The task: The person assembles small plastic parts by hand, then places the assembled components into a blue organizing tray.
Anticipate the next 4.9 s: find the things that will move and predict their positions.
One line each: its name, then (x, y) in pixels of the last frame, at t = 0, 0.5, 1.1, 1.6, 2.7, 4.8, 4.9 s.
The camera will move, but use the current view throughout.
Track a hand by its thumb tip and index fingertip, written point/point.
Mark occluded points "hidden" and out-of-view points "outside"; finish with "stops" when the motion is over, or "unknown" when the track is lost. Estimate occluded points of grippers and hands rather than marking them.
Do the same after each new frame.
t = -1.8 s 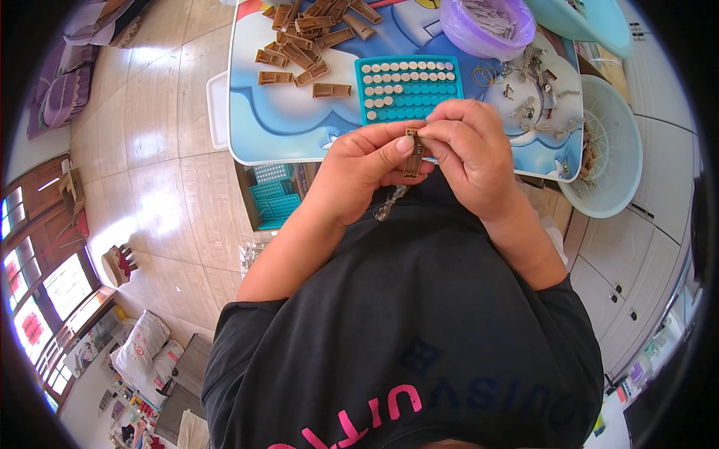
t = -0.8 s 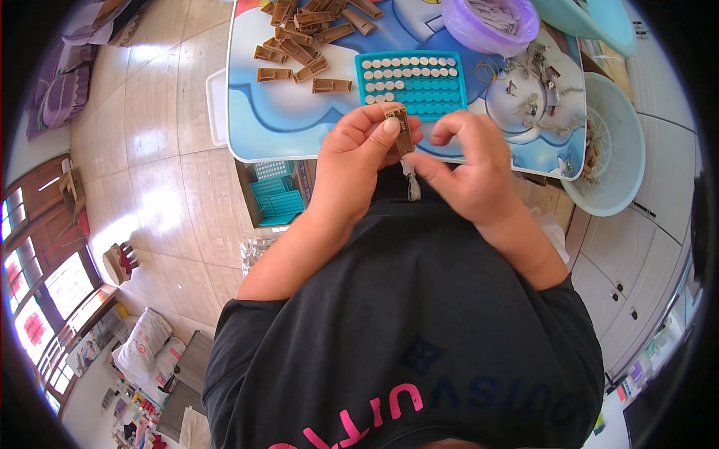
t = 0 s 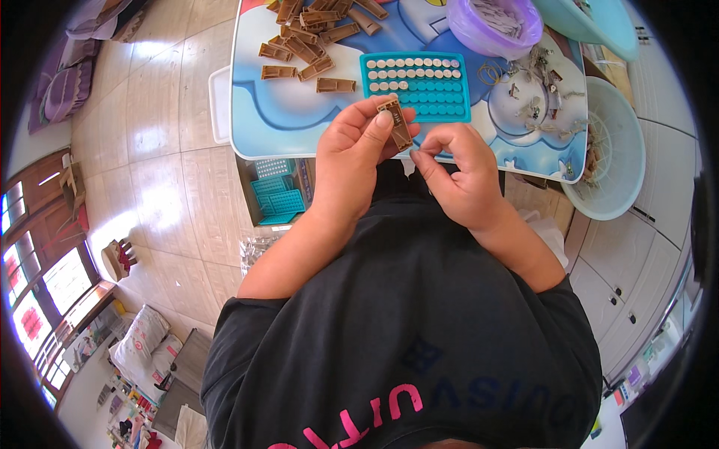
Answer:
brown plastic casing half with LED string attached: (397, 125) (399, 127) (406, 149) (376, 133) (375, 132) (370, 140) (372, 141)
silver button battery: (403, 85) (403, 85) (403, 85) (405, 86) (374, 115) hidden hidden
left hand: (383, 110)/(394, 100) (387, 115)/(399, 104) (401, 131)/(414, 120) (363, 118)/(378, 112) (365, 117)/(380, 110) (362, 119)/(379, 116) (363, 119)/(380, 117)
right hand: (418, 155)/(427, 145) (406, 163)/(409, 144) (420, 132)/(421, 126) (413, 94)/(414, 87) (391, 117)/(395, 108) (459, 72)/(456, 59) (483, 56)/(482, 43)

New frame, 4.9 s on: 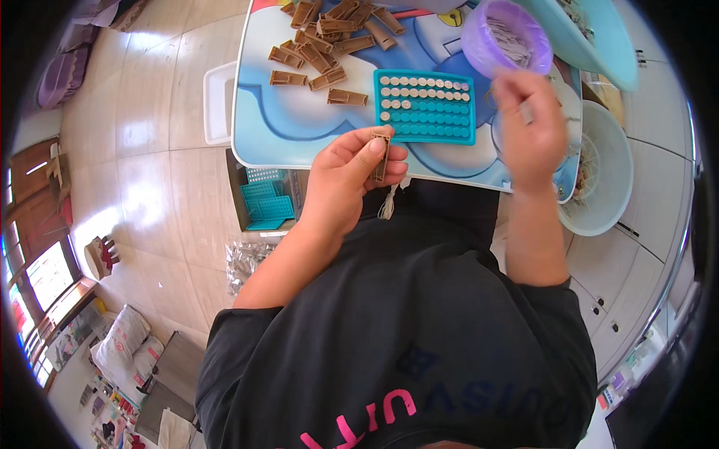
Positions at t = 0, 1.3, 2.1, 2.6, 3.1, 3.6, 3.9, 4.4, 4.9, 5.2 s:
brown plastic casing half with LED string attached: (381, 158) (374, 160) (417, 171) (424, 175) (426, 176) (438, 179) (457, 169) (440, 166) (426, 164) (415, 160)
brown plastic cover half: hidden (478, 108) (496, 164) (436, 177) (431, 174) (439, 176) (457, 166) (440, 163) (429, 160) (418, 158)
left hand: (374, 136)/(389, 134) (366, 136)/(378, 127) (410, 140)/(423, 135) (406, 137)/(435, 143) (414, 146)/(437, 144) (441, 188)/(429, 127) (443, 184)/(437, 162) (427, 169)/(429, 153) (424, 156)/(432, 138) (409, 145)/(421, 132)
right hand: (498, 86)/(499, 73) (472, 117)/(489, 97) (492, 189)/(498, 147) (429, 204)/(450, 155) (425, 201)/(445, 153) (446, 189)/(446, 151) (482, 170)/(471, 147) (445, 171)/(444, 153) (505, 39)/(505, 37) (514, 37)/(511, 33)

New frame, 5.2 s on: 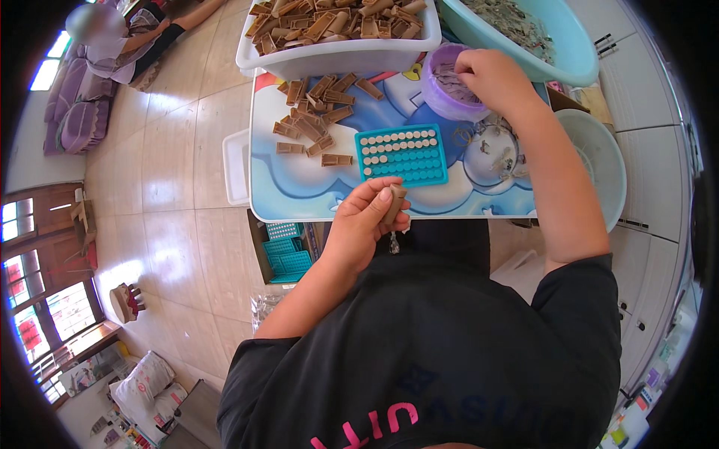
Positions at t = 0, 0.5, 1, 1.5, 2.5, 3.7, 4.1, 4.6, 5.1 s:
brown plastic casing half with LED string attached: (394, 203) (399, 201) (401, 201) (402, 202) (401, 223) (412, 237) (413, 229) (554, 185) hidden
brown plastic cover half: (397, 201) (402, 201) (403, 201) (405, 202) (404, 223) (413, 235) (413, 227) (555, 184) hidden
small clear plastic tab: hidden (473, 77) (428, 188) (418, 191) (420, 217) (419, 227) hidden hidden hidden
left hand: (386, 191)/(398, 179) (389, 185)/(403, 176) (391, 185)/(407, 177) (393, 188)/(408, 181) (396, 210)/(412, 204) (407, 229)/(417, 214) (403, 234)/(403, 221) (383, 216)/(383, 193) (401, 217)/(409, 209)
right hand: (466, 74)/(464, 72) (476, 73)/(475, 70) (439, 193)/(439, 186) (433, 197)/(434, 191) (430, 223)/(433, 215) (427, 233)/(424, 205) (428, 226)/(420, 214) (570, 185)/(554, 181) (548, 174)/(553, 168)

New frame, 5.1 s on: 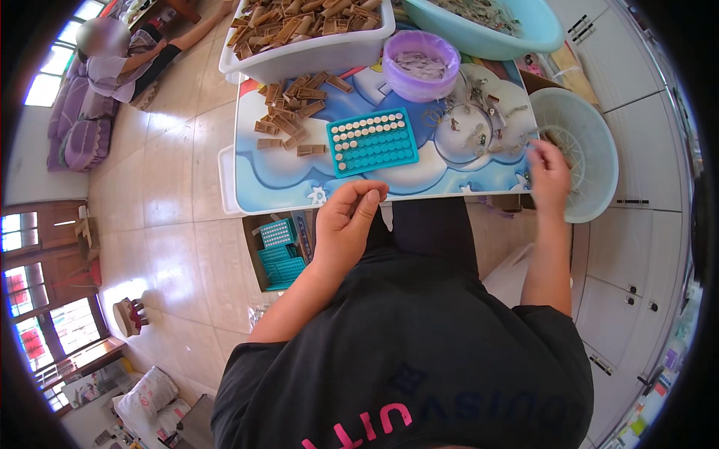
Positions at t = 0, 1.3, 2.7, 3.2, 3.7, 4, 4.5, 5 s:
LED string with green circuit board: hidden hidden (391, 199) (399, 189) (413, 187) (391, 203) (389, 206) (376, 221)
brown plastic casing half: (311, 149) (311, 149) (311, 149) (311, 149) (318, 154) (327, 161) (367, 180) (366, 176)
left hand: (374, 194)/(382, 187) (395, 211)/(394, 196) (382, 180)/(396, 188) (402, 203)/(407, 210) (314, 165)/(314, 149) (321, 171)/(321, 164) (362, 174)/(364, 159) (354, 165)/(365, 154)
right hand: (530, 149)/(535, 144) (411, 214)/(414, 205) (404, 177)/(404, 171) (399, 157)/(399, 150) (410, 161)/(406, 162) (387, 188)/(383, 186) (391, 188)/(385, 189) (375, 209)/(375, 203)

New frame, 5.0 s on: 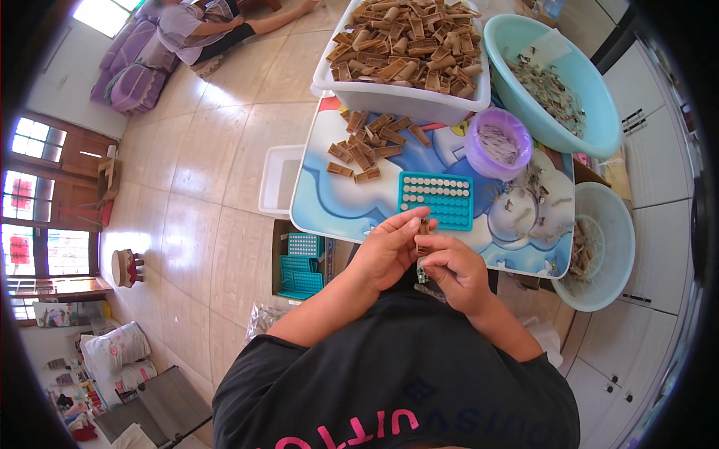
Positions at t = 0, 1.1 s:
LED string with green circuit board: (424, 278) (445, 282)
brown plastic casing half: (424, 233) (435, 250)
left hand: (415, 220)/(426, 211) (428, 232)/(444, 228)
right hand: (425, 267)/(427, 262) (448, 239)/(453, 237)

